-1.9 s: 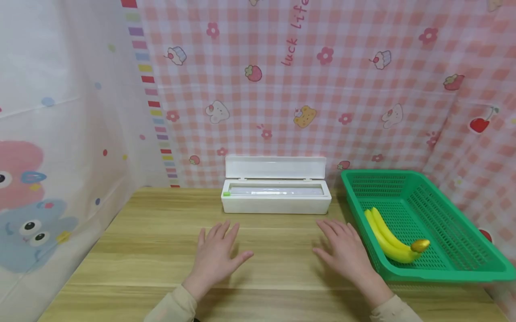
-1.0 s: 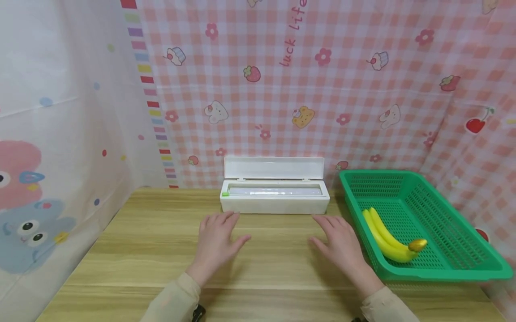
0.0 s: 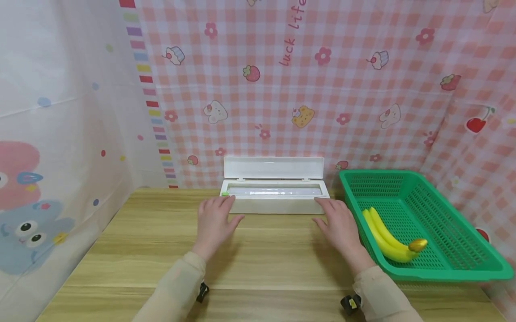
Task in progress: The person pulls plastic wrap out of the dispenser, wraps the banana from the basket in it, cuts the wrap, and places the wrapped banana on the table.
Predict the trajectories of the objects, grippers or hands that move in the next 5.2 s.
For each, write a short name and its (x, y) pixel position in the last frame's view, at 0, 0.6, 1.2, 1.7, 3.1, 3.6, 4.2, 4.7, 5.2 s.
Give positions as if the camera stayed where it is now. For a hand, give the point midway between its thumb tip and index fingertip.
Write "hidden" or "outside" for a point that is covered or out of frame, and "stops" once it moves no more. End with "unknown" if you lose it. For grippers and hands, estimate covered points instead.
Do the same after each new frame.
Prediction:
left hand: (239, 205) (237, 198) (236, 189) stops
right hand: (311, 206) (312, 197) (310, 187) (308, 186) (311, 189) stops

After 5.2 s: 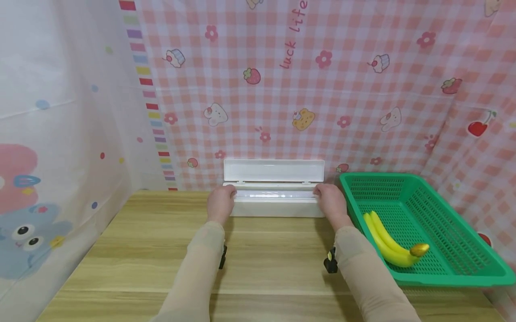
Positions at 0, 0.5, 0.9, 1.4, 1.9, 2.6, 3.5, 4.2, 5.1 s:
clear plastic wrap: (275, 193) (275, 192) (275, 191) (275, 188) (276, 187) (275, 183) (276, 179) (276, 177) (277, 173)
left hand: (237, 191) (235, 190) (232, 188) (231, 185) (232, 181) (230, 175) (228, 169) (227, 165) (225, 157)
right hand: (312, 192) (315, 189) (315, 186) (316, 182) (318, 179) (320, 173) (321, 168) (324, 163) (329, 154)

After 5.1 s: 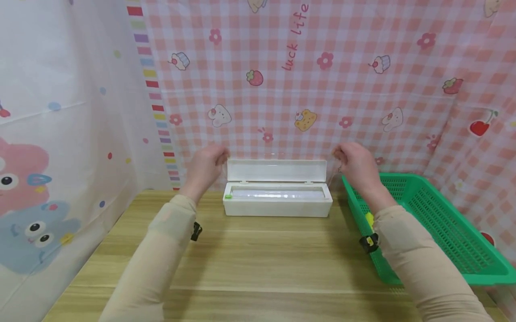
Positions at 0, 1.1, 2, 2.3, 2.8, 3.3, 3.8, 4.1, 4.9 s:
clear plastic wrap: (279, 173) (281, 167) (282, 164) (283, 163) (284, 161) (286, 161) (285, 161) (285, 165) (287, 180)
left hand: (229, 157) (225, 148) (222, 141) (222, 139) (219, 137) (216, 135) (214, 138) (211, 142) (210, 166)
right hand: (331, 154) (339, 143) (345, 136) (348, 133) (353, 132) (360, 130) (363, 131) (364, 139) (371, 170)

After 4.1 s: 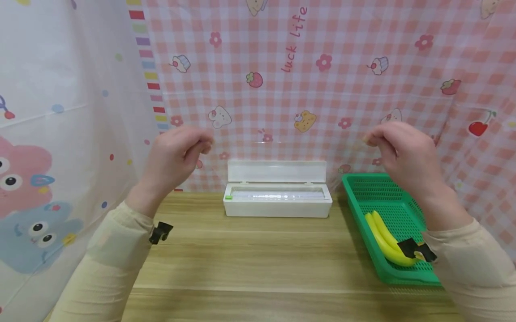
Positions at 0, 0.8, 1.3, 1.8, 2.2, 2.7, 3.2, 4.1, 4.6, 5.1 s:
clear plastic wrap: (284, 165) (285, 180) (285, 191) (285, 200) (285, 211) (284, 223) (284, 233) (282, 249) (281, 255) (281, 258)
left hand: (211, 143) (210, 166) (211, 186) (209, 201) (210, 216) (209, 234) (211, 253) (217, 286) (223, 296) (224, 301)
right hand: (362, 140) (368, 170) (369, 186) (371, 203) (370, 222) (368, 244) (364, 262) (348, 294) (341, 305) (338, 311)

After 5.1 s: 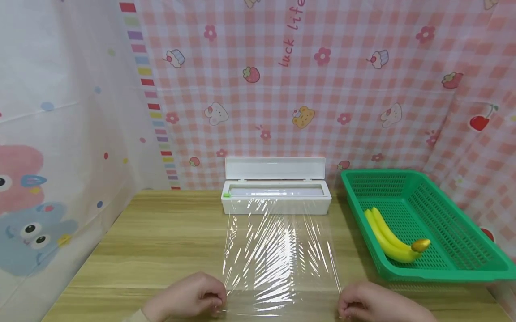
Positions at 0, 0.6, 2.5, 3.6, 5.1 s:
left hand: (222, 301) (222, 311) (234, 269) stops
right hand: (338, 310) (338, 321) (337, 317) (337, 261) (396, 231)

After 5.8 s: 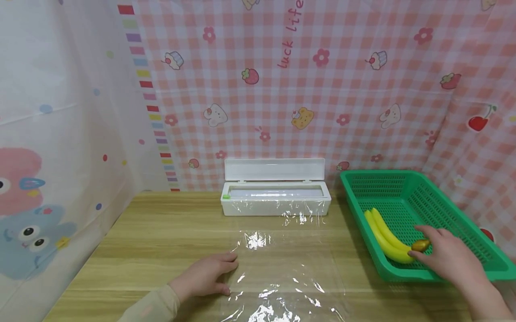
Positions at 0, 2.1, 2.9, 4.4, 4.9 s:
yellow banana bunch: (389, 242) (396, 233) (404, 213) (315, 238) (298, 247)
right hand: (404, 238) (416, 233) (428, 222) (338, 234) (322, 239)

